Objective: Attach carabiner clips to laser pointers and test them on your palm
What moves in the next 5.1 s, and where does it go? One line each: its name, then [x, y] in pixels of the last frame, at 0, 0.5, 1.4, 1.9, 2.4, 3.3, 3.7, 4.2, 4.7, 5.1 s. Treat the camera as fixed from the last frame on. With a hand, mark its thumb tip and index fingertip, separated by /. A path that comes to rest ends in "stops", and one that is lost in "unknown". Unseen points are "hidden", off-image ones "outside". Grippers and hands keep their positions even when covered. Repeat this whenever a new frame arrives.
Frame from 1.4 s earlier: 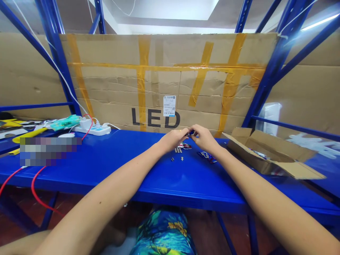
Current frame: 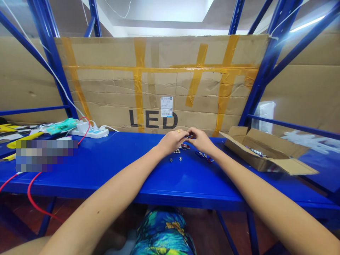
blue laser pointer: [189, 135] [189, 133] [190, 133] [187, 135] [191, 137] [187, 141] [186, 142] [185, 141] [186, 141] [187, 142]
small button battery stack: [181, 159] [181, 159] [181, 159] [181, 159] [181, 159] [182, 161] [183, 163] [183, 163] [183, 163] [184, 150]
left hand: [187, 139]/[189, 136] [186, 139]/[187, 137] [187, 140]/[190, 133] [185, 140]/[186, 137] [177, 146]/[179, 147] [180, 159]/[184, 162] [178, 149]/[179, 150] [183, 142]/[185, 141] [181, 163]/[186, 166] [181, 156]/[182, 157]
right hand: [186, 139]/[187, 137] [192, 137]/[189, 135] [189, 136]/[190, 134] [189, 139]/[188, 136] [188, 139]/[188, 137] [185, 145]/[185, 142] [185, 146]/[185, 143] [183, 147]/[184, 143] [184, 147]/[186, 142] [186, 147]/[186, 143]

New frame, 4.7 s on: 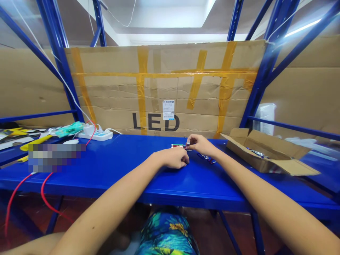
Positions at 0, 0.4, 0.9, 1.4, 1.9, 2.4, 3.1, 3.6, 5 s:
small metal end cap: [174, 161] [174, 161] [174, 161] [174, 161] [175, 159] [179, 142] [180, 140] [181, 142] hidden
small button battery stack: [185, 164] [187, 151] [184, 143] hidden hidden hidden hidden hidden hidden
left hand: [184, 164]/[189, 167] [184, 158]/[185, 158] [184, 143]/[186, 143] [179, 144]/[185, 143] [171, 160]/[175, 162] [178, 142]/[179, 143] [183, 139]/[182, 142] [184, 142]/[182, 144] [185, 142]/[182, 144]
right hand: [187, 148]/[188, 143] [188, 149]/[188, 144] [187, 150]/[187, 146] [187, 148]/[187, 144] [187, 150]/[186, 147] [185, 148]/[183, 146] [186, 141]/[185, 142] [183, 145]/[184, 144] [186, 142]/[185, 144]

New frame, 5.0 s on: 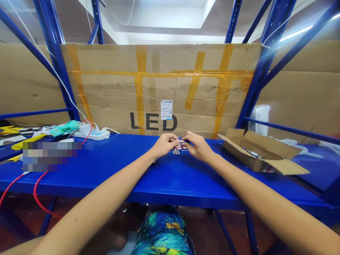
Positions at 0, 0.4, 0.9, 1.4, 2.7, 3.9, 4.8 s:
blue laser pointer: [183, 141] [183, 144] [186, 142] [183, 145] [184, 141] [183, 139] [174, 138]
left hand: [183, 142]/[180, 144] [183, 144]/[182, 145] [183, 143]/[180, 144] [179, 144]/[179, 146] [182, 142]/[180, 144] [182, 138]/[179, 136] [178, 140]/[178, 139]
right hand: [183, 142]/[182, 144] [181, 143]/[184, 149] [181, 145]/[188, 143] [183, 147]/[188, 145] [185, 142]/[182, 146] [179, 144]/[180, 135] [192, 154]/[194, 155]

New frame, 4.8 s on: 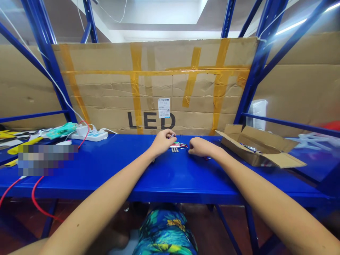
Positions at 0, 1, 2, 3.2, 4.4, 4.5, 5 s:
blue laser pointer: [172, 136] [178, 140] [180, 138] [181, 138] [184, 135] stops
metal carabiner clip: [191, 150] [183, 145] [184, 142] [187, 146] hidden hidden hidden
left hand: [176, 138]/[175, 137] [179, 143]/[178, 144] [179, 141]/[182, 140] [173, 126]/[176, 130] [157, 120]/[171, 127] stops
right hand: [191, 151]/[193, 152] [180, 141]/[182, 148] [183, 139]/[180, 144] [182, 140]/[183, 143] [184, 135]/[182, 140] stops

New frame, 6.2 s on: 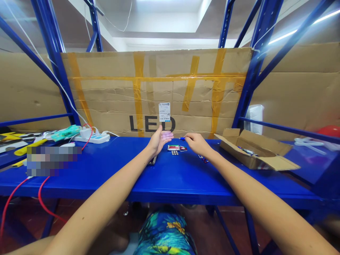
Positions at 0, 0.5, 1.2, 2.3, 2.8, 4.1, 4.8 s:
blue laser pointer: [184, 138] [184, 139] [188, 136] [188, 135] [181, 136] [169, 141] [156, 153]
left hand: [160, 124]/[172, 132] [161, 124]/[172, 132] [160, 124]/[172, 131] [159, 124]/[171, 130] [180, 141]/[180, 135] [170, 142]/[170, 145] [157, 149]/[159, 149]
right hand: [187, 137]/[184, 144] [186, 138]/[184, 144] [188, 136]/[184, 138] [188, 136]/[185, 138] [183, 137]/[178, 139] [180, 143]/[181, 145] [177, 140]/[177, 144]

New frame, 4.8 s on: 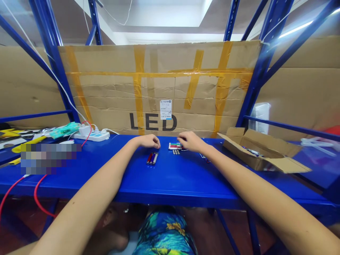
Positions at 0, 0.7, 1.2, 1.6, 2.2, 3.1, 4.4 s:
left hand: [157, 147]/[159, 148] [160, 153]/[160, 151] [171, 149]/[174, 150] [171, 152]/[171, 155] [168, 153]/[169, 154] [172, 143]/[176, 144] [176, 145]/[177, 145]
right hand: [178, 139]/[178, 143] [162, 163]/[163, 165] [192, 148]/[189, 148] [185, 150]/[183, 151] [180, 152]/[179, 153] [184, 150]/[178, 148] [180, 151]/[180, 152]

